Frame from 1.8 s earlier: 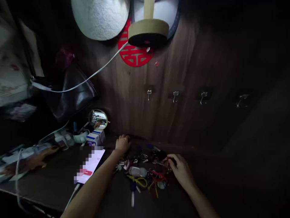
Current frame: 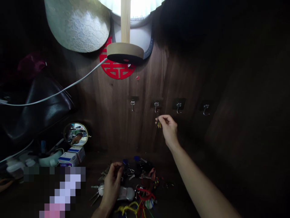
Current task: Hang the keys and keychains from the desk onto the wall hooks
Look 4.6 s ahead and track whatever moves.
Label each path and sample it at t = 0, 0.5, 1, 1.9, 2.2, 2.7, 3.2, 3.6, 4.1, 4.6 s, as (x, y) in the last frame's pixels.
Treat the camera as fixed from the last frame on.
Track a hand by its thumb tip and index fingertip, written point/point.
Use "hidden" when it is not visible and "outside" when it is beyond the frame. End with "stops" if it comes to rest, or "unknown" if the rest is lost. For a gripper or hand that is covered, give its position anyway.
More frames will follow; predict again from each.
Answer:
key with small red charm: (153, 174) (153, 174) (153, 174) hidden hidden hidden (144, 179) (145, 168) (134, 179) (134, 174)
black car key bunch: (145, 168) (145, 168) (145, 168) (155, 162) (157, 161) (161, 162) stops
left hand: (123, 167)/(122, 167) (124, 167)/(124, 166) (109, 164)/(108, 161) (123, 175)/(125, 175) (116, 172)/(119, 173) (106, 167)/(112, 162) (115, 171)/(121, 168) (127, 175)/(132, 171) (132, 176)/(133, 177) (131, 174)/(132, 177)
right hand: (160, 117)/(159, 119) (158, 116)/(156, 119) (146, 158)/(144, 159) (159, 163)/(156, 164) (160, 162)/(157, 163) (141, 178)/(135, 177) (145, 173)/(143, 177) (148, 161)/(147, 163) (134, 173)/(134, 177) (136, 171)/(135, 175)

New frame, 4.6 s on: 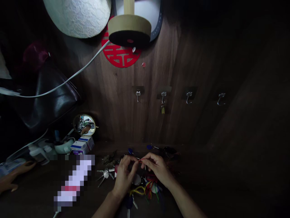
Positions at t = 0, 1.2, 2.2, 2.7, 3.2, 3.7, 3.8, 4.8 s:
key with small red charm: (141, 162) (150, 143) (138, 111) stops
dark blue fob with metal clasp: (131, 151) (131, 151) (131, 151) (131, 151) (131, 151) (131, 151) (131, 151) (142, 157)
left hand: (138, 162)/(138, 165) (97, 153)/(98, 151) (109, 150)/(110, 149) (102, 152)/(103, 150) (108, 151)/(110, 149) (119, 157)/(123, 154) (122, 159)/(125, 158) (125, 160)/(127, 159)
right hand: (142, 160)/(142, 163) (150, 136)/(150, 139) (138, 106)/(138, 108) (146, 125)/(145, 125) (149, 159)/(148, 161) (152, 160)/(149, 161) (152, 160)/(149, 161) (150, 161)/(147, 161)

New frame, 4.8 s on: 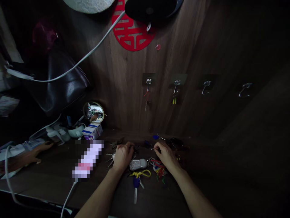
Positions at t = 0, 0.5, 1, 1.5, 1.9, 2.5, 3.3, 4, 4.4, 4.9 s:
dark blue fob with metal clasp: (149, 145) (147, 155) (145, 151) (153, 148) (183, 129) (207, 102) (198, 106) stops
bright blue fob with key: (156, 137) (156, 137) (156, 137) (156, 137) (156, 137) (156, 137) (156, 137) (156, 137) (156, 137) (153, 144)
left hand: (132, 147)/(134, 146) (144, 151)/(145, 149) (143, 149)/(143, 149) (140, 146)/(141, 148) stops
right hand: (157, 149)/(154, 150) (150, 147)/(151, 142) (146, 149)/(145, 145) (153, 142)/(153, 143) (182, 127)/(181, 129) (206, 99)/(206, 103) (192, 116)/(192, 116) (172, 135)/(170, 135) (166, 142)/(163, 134) (158, 144)/(154, 145)

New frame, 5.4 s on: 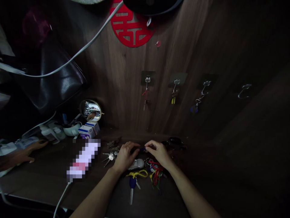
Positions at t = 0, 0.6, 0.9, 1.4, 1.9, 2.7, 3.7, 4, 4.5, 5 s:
bright blue fob with key: (143, 150) (139, 147) (136, 149) (143, 146) (196, 122) (195, 103) (199, 103) stops
silver oval key fob: (137, 163) (137, 163) (137, 163) (137, 163) (137, 163) (137, 163) (137, 163) (137, 163) (133, 163) (140, 158)
blue-headed key with yellow cord: (134, 180) (134, 180) (134, 180) (134, 180) (134, 180) (134, 180) (134, 180) (134, 180) (134, 180) (143, 170)
red and multicolored cord keychain: (156, 171) (156, 171) (156, 171) (156, 171) (156, 171) (156, 171) (156, 171) (156, 171) (157, 174) (159, 178)
left hand: (138, 150)/(141, 147) (140, 149)/(141, 150) (139, 148)/(140, 151) (139, 147)/(139, 151) (140, 148)/(140, 151) (139, 148)/(139, 152) (137, 147)/(137, 150) (135, 145)/(135, 148) (130, 142)/(130, 145) (116, 135)/(117, 134)
right hand: (146, 147)/(145, 147) (143, 146)/(142, 145) (142, 149)/(140, 149) (148, 142)/(147, 144) (199, 114)/(199, 116) (200, 101)/(200, 104) (164, 143)/(164, 145) (157, 150)/(156, 152) (138, 181)/(134, 171) (148, 160)/(145, 161)

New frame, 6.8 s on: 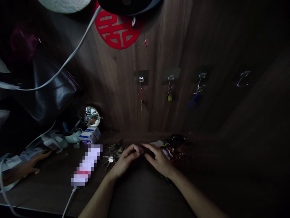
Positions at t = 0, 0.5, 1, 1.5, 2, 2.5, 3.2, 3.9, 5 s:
keychain with pink-red rectangular tag: (140, 151) (143, 151) (150, 152) (182, 135) (201, 107) (192, 107) stops
left hand: (140, 153)/(138, 156) (139, 148)/(137, 151) (143, 152)/(141, 154) (145, 155)/(144, 158) (145, 156)/(144, 159) (145, 156)/(144, 159) (145, 157)/(144, 159) (144, 160)/(146, 161) (122, 160)/(123, 158)
right hand: (145, 154)/(140, 145) (148, 149)/(145, 148) (152, 149)/(152, 151) (182, 125)/(179, 126) (211, 86)/(210, 88) (202, 90)/(201, 91) (185, 119)/(184, 120) (159, 143)/(158, 145) (159, 144)/(157, 146)

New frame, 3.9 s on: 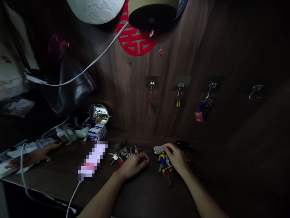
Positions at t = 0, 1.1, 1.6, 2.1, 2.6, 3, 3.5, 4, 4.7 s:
key ring with maroon fob: (122, 161) (123, 165) (127, 164) (137, 148) (151, 152) (148, 154) (154, 153) (154, 155) (158, 153)
left hand: (148, 161)/(150, 163) (127, 159)/(127, 157) (130, 155)/(131, 158) (140, 141)/(137, 142) (149, 146)/(147, 149) (149, 145)/(147, 148) (157, 156)/(155, 149) (153, 148)/(153, 156) (150, 146)/(154, 148)
right hand: (164, 147)/(163, 148) (164, 148)/(162, 150) (164, 148)/(162, 150) (164, 147)/(162, 149) (160, 148)/(154, 141) (156, 149)/(155, 153) (159, 146)/(158, 149) (158, 146)/(157, 143) (167, 142)/(165, 145)

